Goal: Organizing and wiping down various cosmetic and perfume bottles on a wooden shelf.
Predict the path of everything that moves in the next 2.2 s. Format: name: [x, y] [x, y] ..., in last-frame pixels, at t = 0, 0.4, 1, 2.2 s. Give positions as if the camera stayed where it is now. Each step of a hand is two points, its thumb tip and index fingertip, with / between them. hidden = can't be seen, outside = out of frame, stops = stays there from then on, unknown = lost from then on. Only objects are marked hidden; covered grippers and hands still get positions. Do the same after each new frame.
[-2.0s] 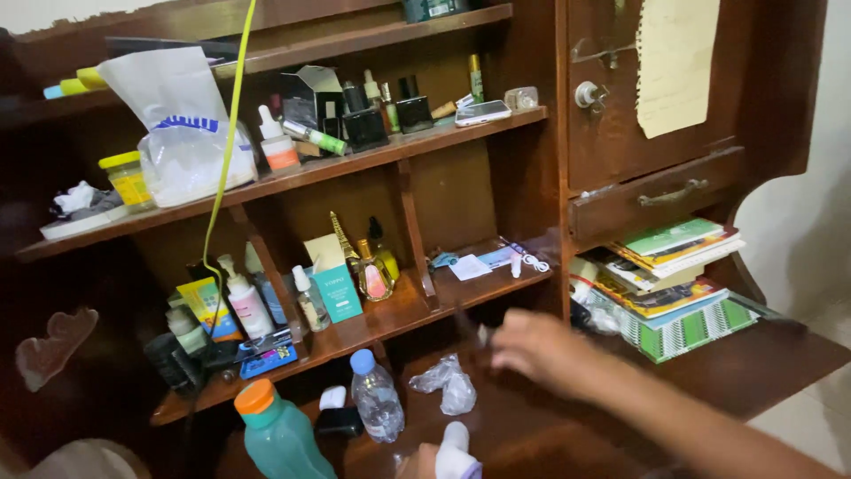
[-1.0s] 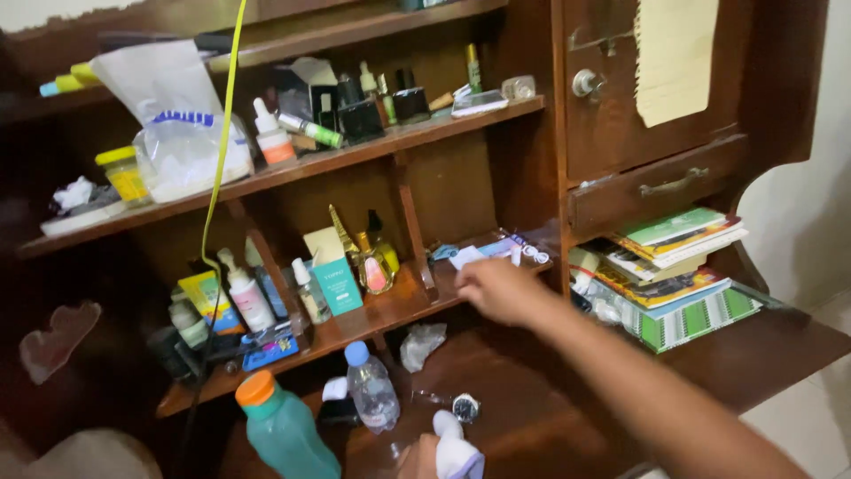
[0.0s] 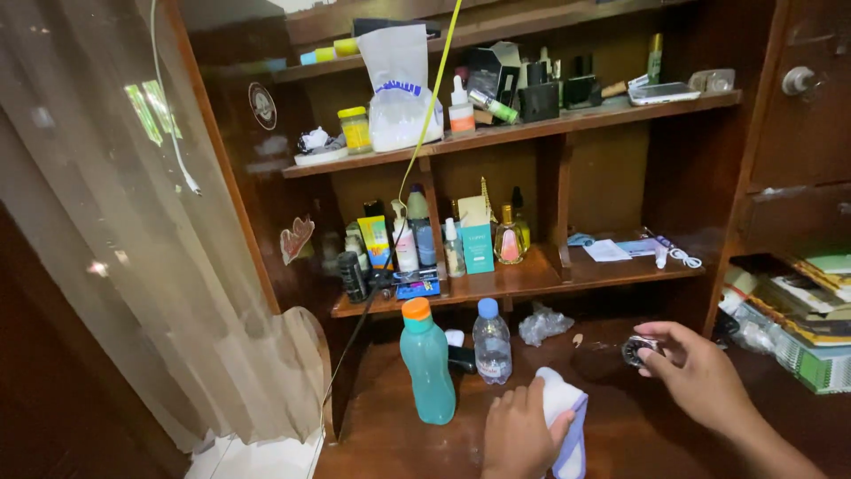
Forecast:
wristwatch with silver rim: [640, 351] [524, 273] [509, 262] [498, 262]
white cloth with lilac edge: [564, 419] [558, 408] [555, 407] [547, 407]
left hand: [573, 415]/[540, 382] [560, 421]/[536, 395] [558, 421]/[534, 399] [526, 435]/[505, 394]
right hand: [639, 348]/[640, 331] [530, 274]/[524, 263] [504, 259]/[515, 251] [551, 408]/[565, 371]

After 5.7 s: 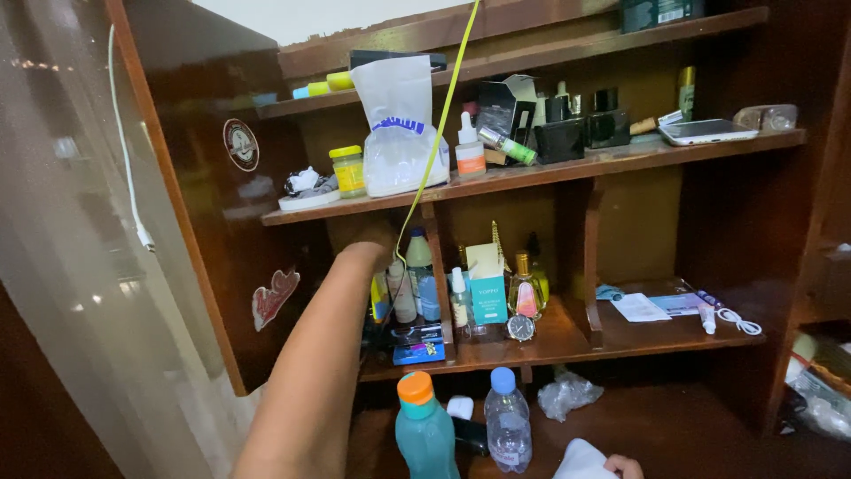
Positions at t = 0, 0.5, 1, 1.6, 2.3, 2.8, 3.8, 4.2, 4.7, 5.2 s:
white cloth with lilac edge: [582, 463] [582, 468] [593, 472] outside outside outside outside outside outside outside
black cylindrical bottle: hidden hidden hidden hidden [330, 322] [325, 312] [314, 294] [314, 315] [322, 329] [350, 321]
yellow sunscreen tube: [379, 295] hidden hidden [373, 286] [365, 276] stops
flat blue packet: [418, 351] [418, 351] [418, 351] [418, 351] [405, 337] stops
left hand: [388, 246]/[391, 234] [417, 282]/[411, 273] [421, 265]/[419, 262] [364, 294]/[372, 289] [385, 316]/[387, 318] [362, 315]/[368, 310] [329, 318]/[321, 323] [325, 335]/[307, 336] [322, 354]/[307, 344] [331, 328]/[320, 296]
right hand: [604, 460]/[608, 456] [605, 467]/[607, 457] outside/[627, 456] [584, 459]/[611, 417] [436, 349]/[433, 346] [443, 343]/[434, 335] [483, 429]/[475, 388] [548, 475]/[541, 457] outside/[545, 474] outside

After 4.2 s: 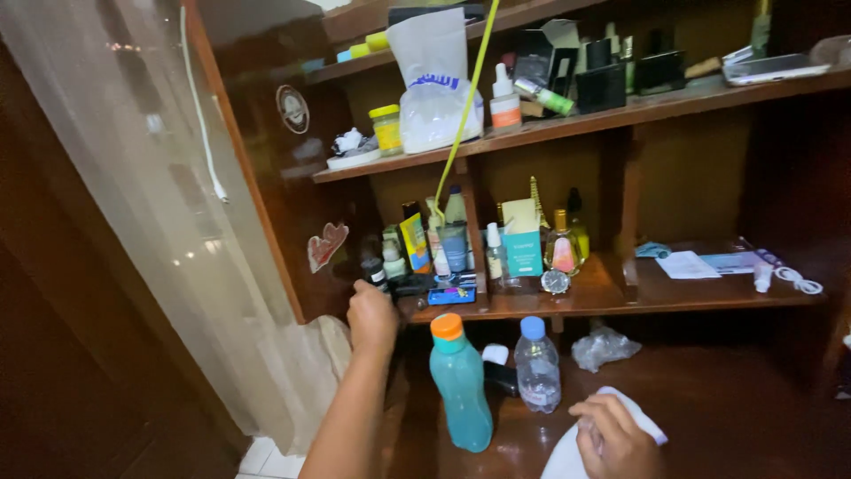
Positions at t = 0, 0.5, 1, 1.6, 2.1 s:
black cylindrical bottle: [374, 273] [384, 282] [409, 275] [444, 265] [597, 243]
left hand: [383, 291]/[368, 291] [384, 302]/[372, 294] [391, 282]/[383, 254] [436, 274]/[421, 240] [596, 245]/[597, 224]
right hand: [582, 426]/[576, 410] [583, 435]/[578, 425] outside [621, 361]/[610, 292] [639, 379]/[617, 294]

